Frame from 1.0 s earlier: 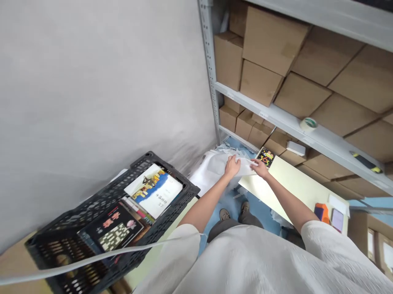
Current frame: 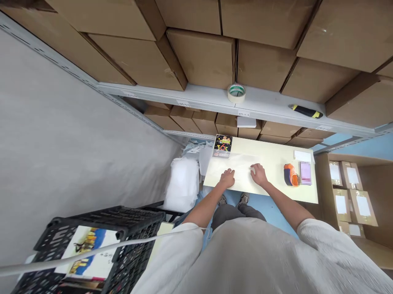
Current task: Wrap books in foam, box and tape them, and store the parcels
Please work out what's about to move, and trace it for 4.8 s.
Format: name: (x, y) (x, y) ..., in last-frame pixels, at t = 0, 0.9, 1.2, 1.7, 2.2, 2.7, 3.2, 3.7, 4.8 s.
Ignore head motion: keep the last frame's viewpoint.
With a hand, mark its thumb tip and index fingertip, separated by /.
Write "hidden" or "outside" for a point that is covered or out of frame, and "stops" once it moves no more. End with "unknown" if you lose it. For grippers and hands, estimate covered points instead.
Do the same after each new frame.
white foam sheet: (236, 170) (223, 173) (221, 174) (221, 174) (222, 173) (226, 170) (233, 172) (242, 169) (246, 168)
black 365 book: (222, 146) (222, 146) (222, 147) (221, 146) (228, 146) (243, 155) (240, 166) stops
left hand: (233, 179)/(235, 173) (221, 177)/(223, 163) (221, 176)/(224, 161) (221, 177)/(224, 162) (223, 182)/(228, 172) (226, 173)/(229, 162) (232, 177)/(233, 166) (229, 179)/(233, 166) (241, 171)/(243, 163)
right hand: (252, 171)/(251, 166) (234, 163)/(236, 158) (228, 154)/(230, 153) (225, 150)/(228, 151) (231, 147)/(235, 148) (248, 159)/(250, 159) (246, 173)/(248, 173) (246, 176)/(249, 170) (253, 171)/(258, 167)

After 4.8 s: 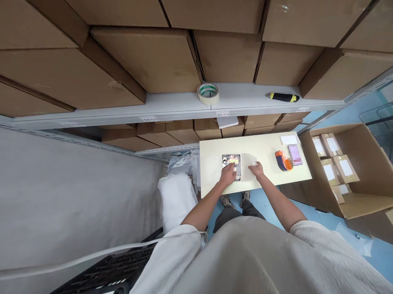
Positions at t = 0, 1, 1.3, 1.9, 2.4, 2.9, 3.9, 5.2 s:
white foam sheet: (239, 167) (233, 166) (231, 166) (245, 162) (233, 165) (233, 165) (228, 167) (213, 155)
black 365 book: (232, 167) (232, 167) (231, 167) (245, 163) (233, 165) (233, 166) (228, 168) (213, 155)
left hand: (236, 171)/(236, 162) (227, 178)/(230, 168) (228, 175)/(230, 167) (247, 166)/(245, 166) (229, 168)/(229, 168) (228, 176)/(224, 169) (221, 173)/(219, 171) (210, 159)/(202, 154)
right hand: (248, 167)/(251, 162) (239, 169)/(240, 166) (236, 168)/(239, 167) (247, 161)/(252, 163) (240, 168)/(242, 167) (240, 168)/(242, 165) (238, 169)/(238, 167) (219, 161)/(222, 156)

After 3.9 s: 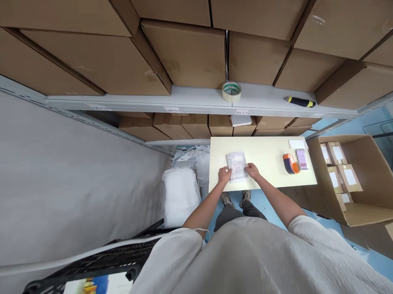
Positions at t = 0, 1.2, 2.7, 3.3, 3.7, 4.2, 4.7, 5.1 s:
white foam sheet: (236, 165) (223, 151) (227, 147) stops
black 365 book: (236, 166) (223, 151) (227, 147) stops
left hand: (229, 169)/(228, 168) (220, 155)/(213, 150) (228, 188)/(225, 178) (189, 288)/(174, 283) outside outside outside outside
right hand: (246, 168)/(246, 165) (229, 158)/(232, 154) (239, 176)/(236, 175) (190, 260)/(186, 258) outside outside outside outside

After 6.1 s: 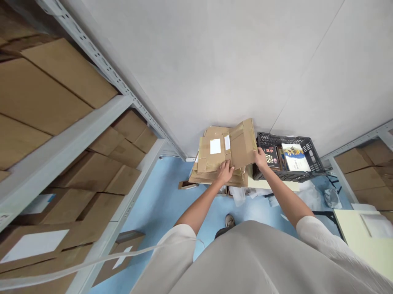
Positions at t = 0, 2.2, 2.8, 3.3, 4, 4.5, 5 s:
small cardboard box with white label: (241, 145) (383, 251) (392, 269) outside outside outside outside
left hand: (232, 167)/(230, 160) (372, 217)/(376, 215) (381, 235)/(381, 229) outside outside outside outside
right hand: (254, 150)/(254, 151) outside outside outside outside outside outside

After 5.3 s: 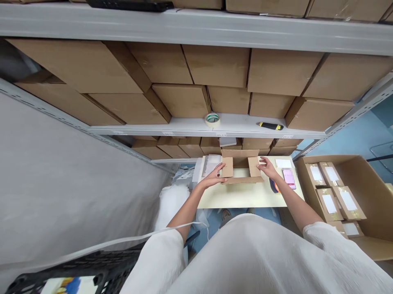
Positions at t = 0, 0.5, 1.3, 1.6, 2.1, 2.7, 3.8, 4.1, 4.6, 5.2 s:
small cardboard box with white label: (241, 167) (241, 170) (244, 169) (244, 169) (240, 172) (243, 175) (244, 176) (245, 176) (242, 178) (242, 179)
orange and blue tape dispenser: (274, 185) (274, 185) (274, 185) (274, 185) (274, 185) (274, 185) (274, 179) (269, 166) (250, 166) (252, 167)
left hand: (227, 179)/(226, 164) (226, 171)/(219, 157) (231, 165)/(229, 156) (231, 167)/(229, 158) (227, 169)/(225, 158) (234, 175)/(235, 167) (242, 182)/(244, 174) (242, 182)/(244, 174) (235, 178)/(238, 172) (244, 163)/(239, 162)
right hand: (257, 165)/(259, 157) (259, 164)/(256, 156) (258, 166)/(258, 161) (258, 168)/(259, 163) (254, 171)/(254, 165) (257, 174)/(254, 168) (274, 184)/(275, 185) (274, 170)/(272, 167) (257, 166)/(255, 167) (257, 165)/(259, 168)

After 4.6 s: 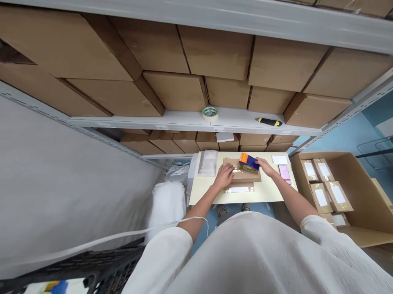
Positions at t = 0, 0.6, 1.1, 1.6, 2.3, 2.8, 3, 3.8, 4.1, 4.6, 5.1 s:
orange and blue tape dispenser: (249, 162) (255, 163) (250, 164) (245, 165) (230, 167) (231, 166) (234, 166) (281, 165) (280, 165) (287, 165) (273, 164)
left hand: (233, 174)/(236, 168) (242, 159)/(237, 158) (234, 162)/(227, 157) (214, 166)/(207, 161) (224, 170)/(220, 167) (226, 169)/(228, 160) (234, 178)/(233, 159) stops
right hand: (255, 162)/(253, 163) (255, 161)/(257, 164) (250, 172)/(250, 165) (252, 170)/(252, 163) (251, 170)/(251, 163) (250, 170)/(250, 162) (250, 170)/(249, 163) (280, 173)/(279, 168) (278, 173)/(276, 168) (283, 173)/(282, 168) (270, 172)/(266, 167)

